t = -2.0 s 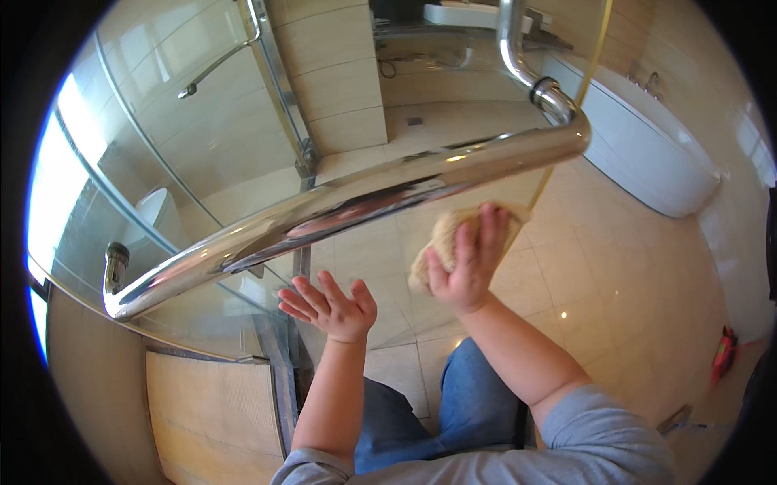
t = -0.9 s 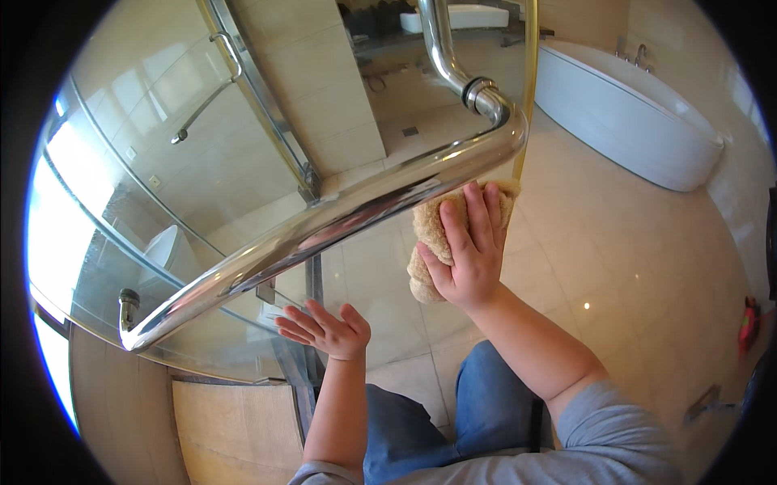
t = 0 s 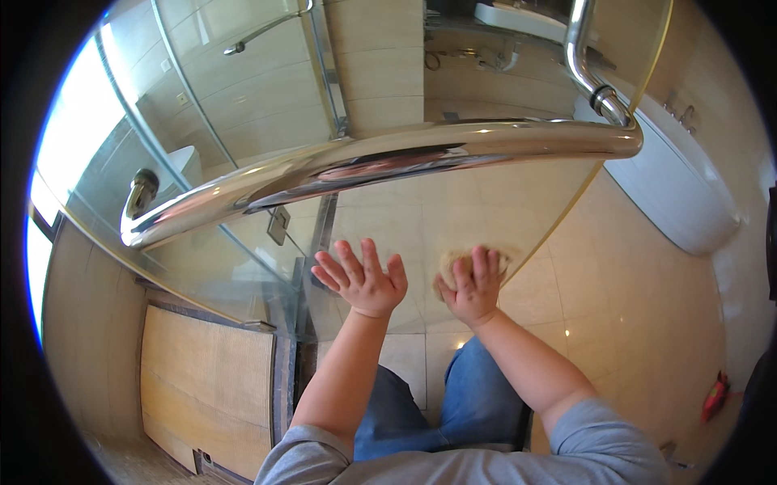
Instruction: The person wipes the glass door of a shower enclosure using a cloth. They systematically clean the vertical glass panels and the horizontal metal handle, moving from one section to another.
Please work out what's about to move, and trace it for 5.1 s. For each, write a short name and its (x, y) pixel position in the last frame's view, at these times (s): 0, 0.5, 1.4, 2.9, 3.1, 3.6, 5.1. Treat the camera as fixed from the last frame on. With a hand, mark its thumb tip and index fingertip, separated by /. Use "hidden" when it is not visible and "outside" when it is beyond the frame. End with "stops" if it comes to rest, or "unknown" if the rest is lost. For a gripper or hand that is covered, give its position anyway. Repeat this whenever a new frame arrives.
beige cleaning cloth: (471, 269) (441, 238) (395, 276) (351, 281) (325, 262) (299, 265) (191, 267)
left hand: (392, 258)/(361, 235) (379, 276)/(345, 251) (329, 284)/(319, 261) (375, 279)/(349, 258) (376, 259)/(311, 243) (327, 257)/(273, 243) (203, 257)/(164, 254)
right hand: (439, 279)/(452, 259) (409, 246)/(417, 218) (364, 291)/(351, 277) (431, 256)/(435, 231) (435, 257)/(442, 232) (357, 246)/(352, 207) (298, 268)/(277, 242)

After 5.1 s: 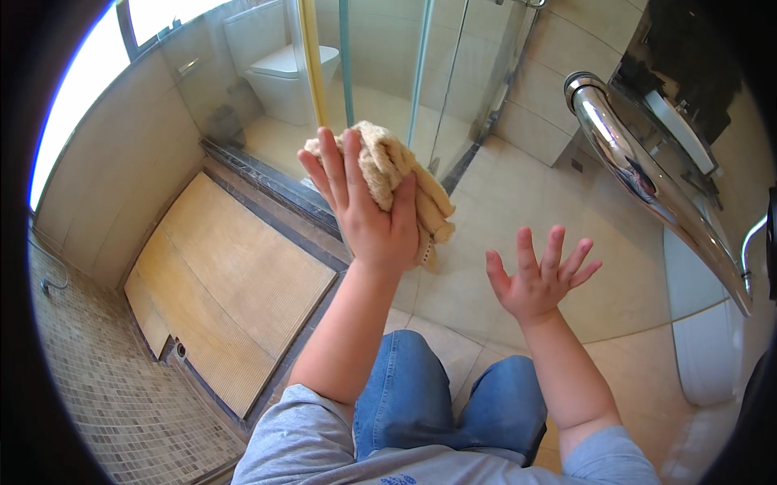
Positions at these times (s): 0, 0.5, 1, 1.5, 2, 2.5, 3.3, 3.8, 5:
beige cleaning cloth: (386, 182) (408, 263) (432, 255) (489, 283) (491, 309) (504, 312) (572, 320) (549, 326) (553, 343)
left hand: (407, 180)/(357, 142) (419, 254)/(381, 233) (455, 257)/(411, 228) (502, 286)/(474, 262) (511, 326)/(500, 303) (495, 330)/(495, 311) (545, 323)/(555, 306) (517, 306)/(524, 291) (533, 321)/(547, 311)
right hand: (497, 255)/(519, 226) (494, 252)/(512, 224) (495, 258)/(502, 231) (577, 305)/(612, 293) (522, 339)/(547, 323) (498, 348)/(506, 321) (539, 322)/(577, 317) (534, 330)/(551, 316) (544, 340)/(559, 334)

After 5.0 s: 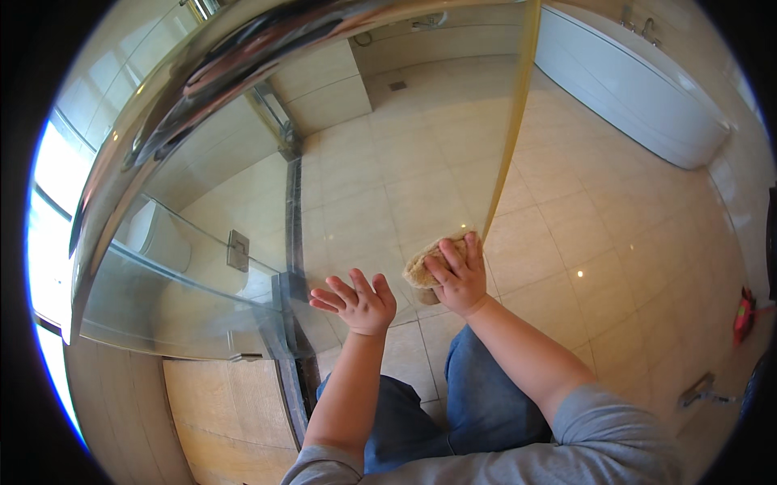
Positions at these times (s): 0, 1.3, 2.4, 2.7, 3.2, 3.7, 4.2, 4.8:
beige cleaning cloth: (437, 267) (469, 379) (167, 419) (122, 384) (112, 341) hidden hidden hidden
left hand: (375, 277)/(349, 267) (449, 413)/(448, 406) outside (194, 480)/(204, 483) (215, 471)/(225, 477) (49, 287)/(51, 277) unknown
right hand: (431, 271)/(423, 257) (470, 358)/(476, 332) (150, 391)/(156, 364) (114, 362)/(116, 341) (106, 320)/(111, 297) unknown

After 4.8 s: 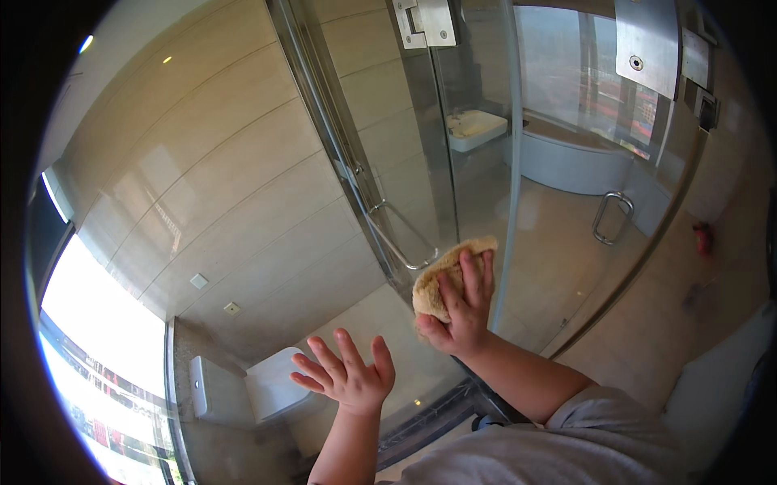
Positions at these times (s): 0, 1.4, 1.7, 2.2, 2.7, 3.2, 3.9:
beige cleaning cloth: (449, 279) (461, 309) (435, 281) (416, 330) (352, 339) (297, 356) (301, 366)
left hand: (374, 342)/(331, 329) (379, 345)/(346, 329) (382, 339)/(352, 322) (294, 382)/(247, 374) (307, 381)/(268, 372) (259, 406)/(221, 399) (261, 408)/(223, 401)
right hand: (422, 313)/(434, 269) (443, 323)/(457, 294) (416, 296)/(429, 258) (399, 354)/(399, 323) (340, 358)/(339, 325) (292, 367)/(278, 338) (296, 381)/(270, 368)

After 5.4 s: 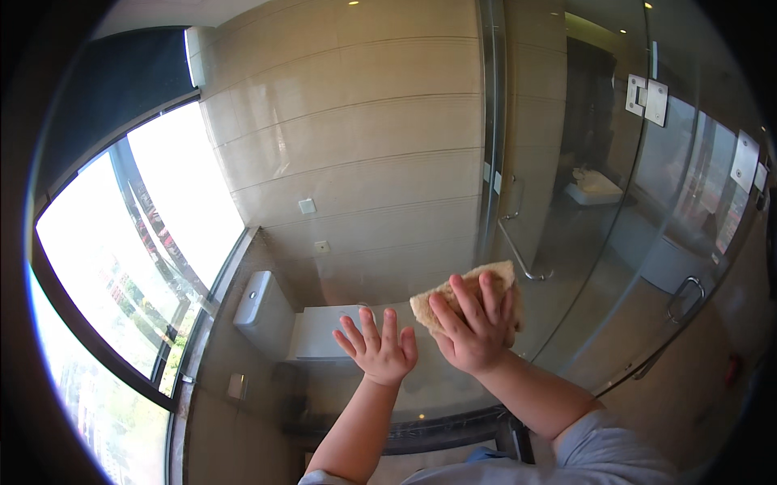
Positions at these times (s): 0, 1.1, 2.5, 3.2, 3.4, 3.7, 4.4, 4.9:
beige cleaning cloth: (469, 301) (428, 266) (312, 283) (308, 301) (295, 278) (329, 350) (304, 349) (250, 302)
left hand: (405, 330)/(388, 306) (471, 280)/(438, 254) (348, 301)/(311, 268) (333, 308)/(289, 287) (325, 288)/(274, 261) (357, 354)/(316, 339) (335, 353)/(298, 337) (280, 319)/(243, 295)
right hand: (438, 323)/(434, 298) (501, 306)/(516, 276) (401, 313)/(408, 276) (386, 316)/(390, 283) (387, 320)/(389, 288) (384, 328)/(387, 293) (394, 317)/(405, 286) (303, 323)/(304, 292)

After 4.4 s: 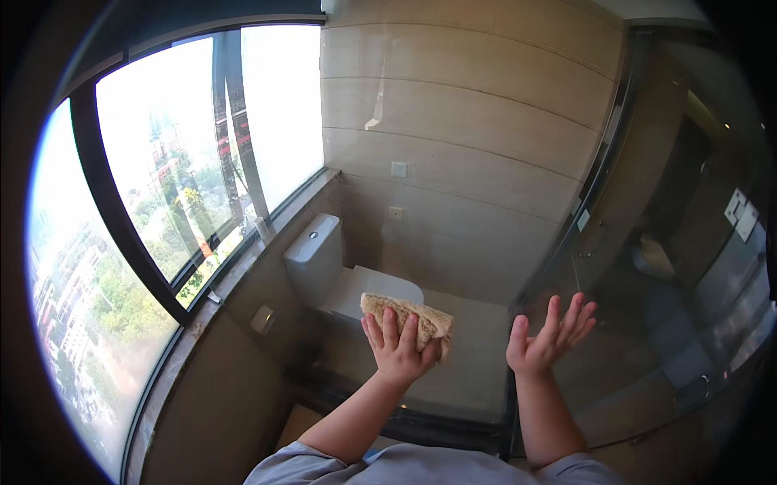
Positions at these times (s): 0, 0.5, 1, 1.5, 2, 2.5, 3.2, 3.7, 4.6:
beige cleaning cloth: (408, 320) (385, 255) (364, 290) (342, 278) (327, 257) (334, 293) (305, 278) (284, 224) (248, 219)
left hand: (437, 333)/(412, 307) (413, 285)/(386, 246) (388, 305)/(364, 272) (379, 297)/(324, 261) (354, 270)/(314, 234) (361, 313)/(335, 284) (334, 296)/(296, 265) (310, 235)/(269, 200) (274, 232)/(241, 200)
right hand: (526, 317)/(554, 294) (441, 297)/(461, 266) (436, 292)/(461, 265) (419, 305)/(442, 275) (412, 308)/(426, 278) (421, 299)/(446, 277) (378, 298)/(407, 279) (381, 296)/(406, 278) (311, 269)/(315, 243)

